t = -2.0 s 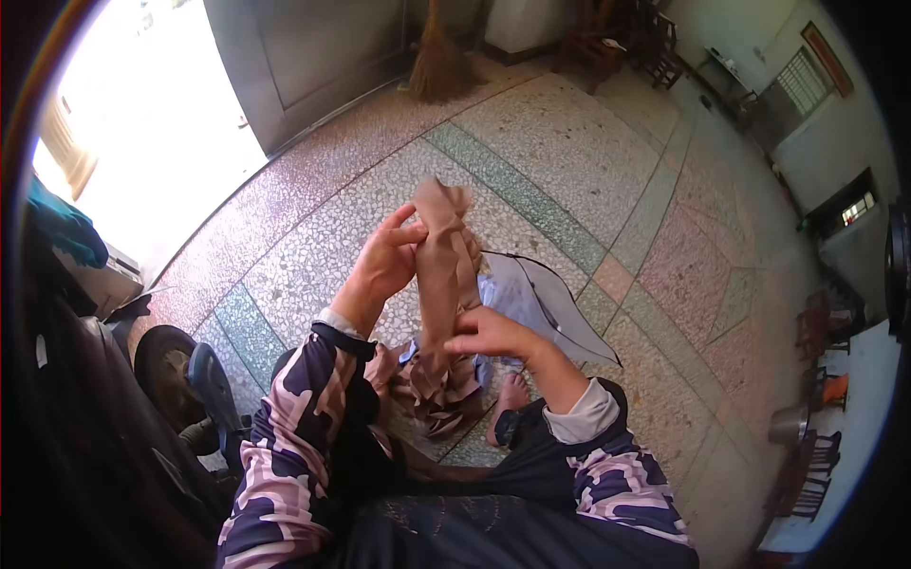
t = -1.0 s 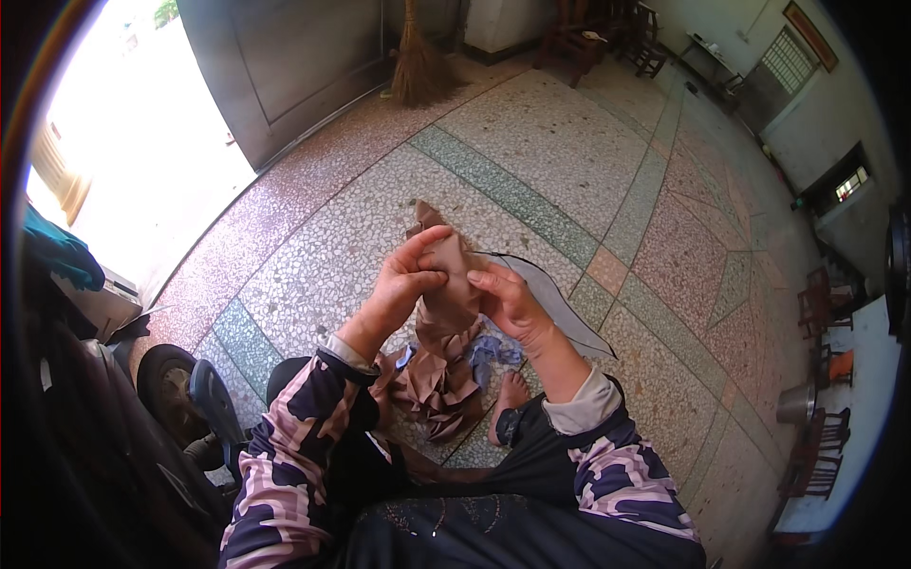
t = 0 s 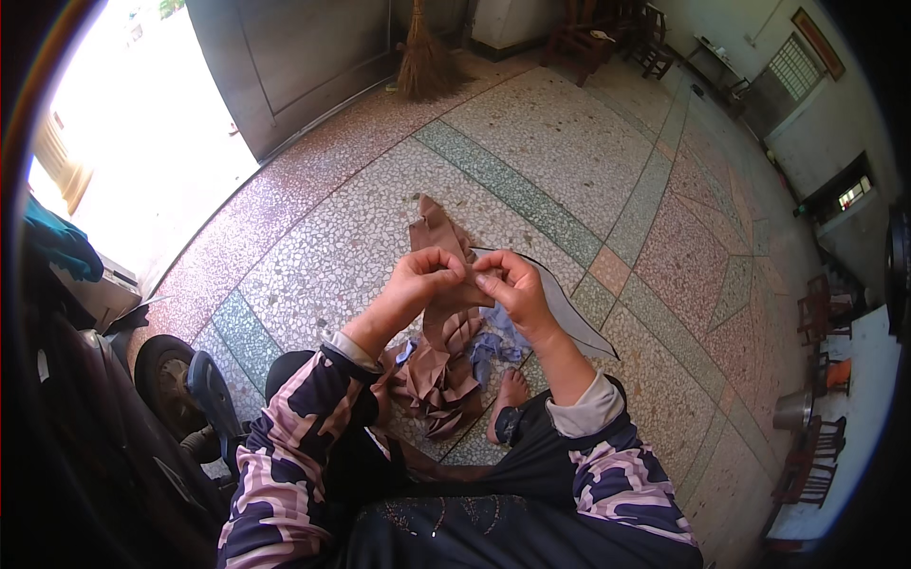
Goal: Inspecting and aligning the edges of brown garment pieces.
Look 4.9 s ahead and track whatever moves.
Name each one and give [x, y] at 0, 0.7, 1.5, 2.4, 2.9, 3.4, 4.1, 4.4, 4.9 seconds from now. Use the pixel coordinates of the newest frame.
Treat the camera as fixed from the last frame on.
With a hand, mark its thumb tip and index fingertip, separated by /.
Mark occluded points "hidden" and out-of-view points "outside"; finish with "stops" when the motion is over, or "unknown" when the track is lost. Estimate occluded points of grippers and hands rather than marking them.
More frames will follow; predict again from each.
right hand: [482, 276]/[476, 266] [489, 273]/[484, 264] [492, 269]/[485, 261] [494, 271]/[487, 260] [492, 274]/[487, 266] [502, 265]/[497, 256] [500, 266]/[496, 260] [494, 269]/[491, 258] [497, 271]/[486, 260]

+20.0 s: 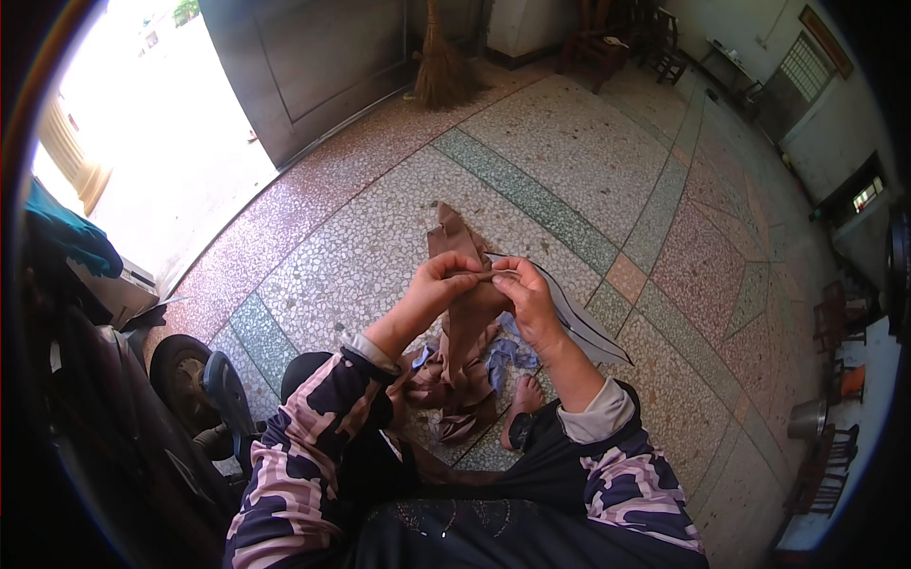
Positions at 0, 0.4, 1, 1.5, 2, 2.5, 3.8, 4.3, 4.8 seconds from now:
left hand: [473, 276]/[477, 268] [475, 278]/[477, 267] [475, 278]/[478, 264] [474, 280]/[475, 257] [473, 277]/[473, 255] [481, 282]/[478, 244] [483, 283]/[488, 271] [482, 276]/[487, 268] [471, 269]/[476, 262]

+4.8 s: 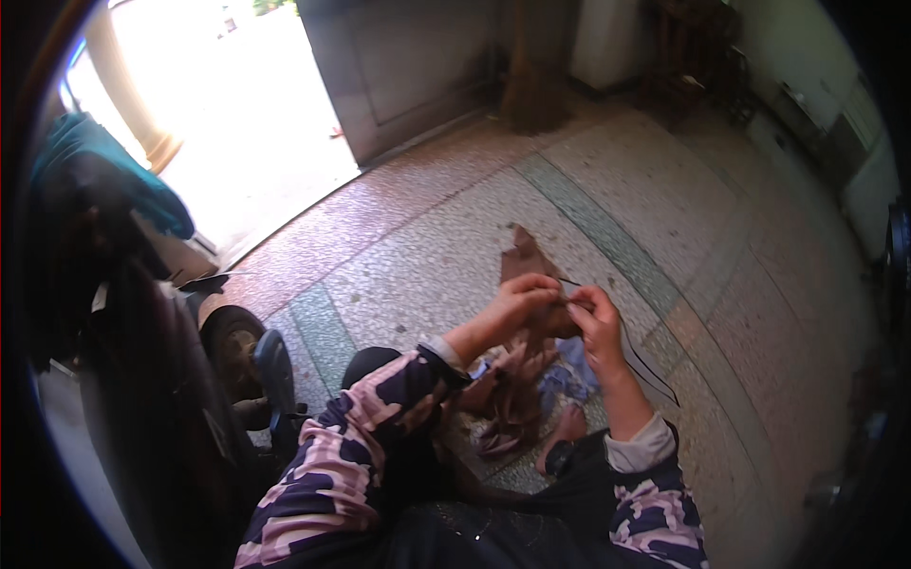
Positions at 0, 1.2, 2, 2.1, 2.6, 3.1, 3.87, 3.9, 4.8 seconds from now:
long brown fabric strip: [542, 330] [546, 331] [505, 282] [477, 280] [508, 301] [546, 318] stops
left hand: [552, 294]/[557, 288] [553, 300]/[556, 285] [464, 213]/[460, 186] [416, 199]/[405, 180] [439, 202]/[425, 186] [546, 286]/[543, 239] [552, 297]/[558, 279] stops
right hand: [572, 308]/[575, 297] [573, 309]/[572, 299] [523, 383]/[522, 376] [524, 398]/[527, 390] [528, 434]/[512, 422] [589, 299]/[582, 287] [572, 310]/[570, 296] [572, 309]/[569, 296] [580, 302]/[578, 287]

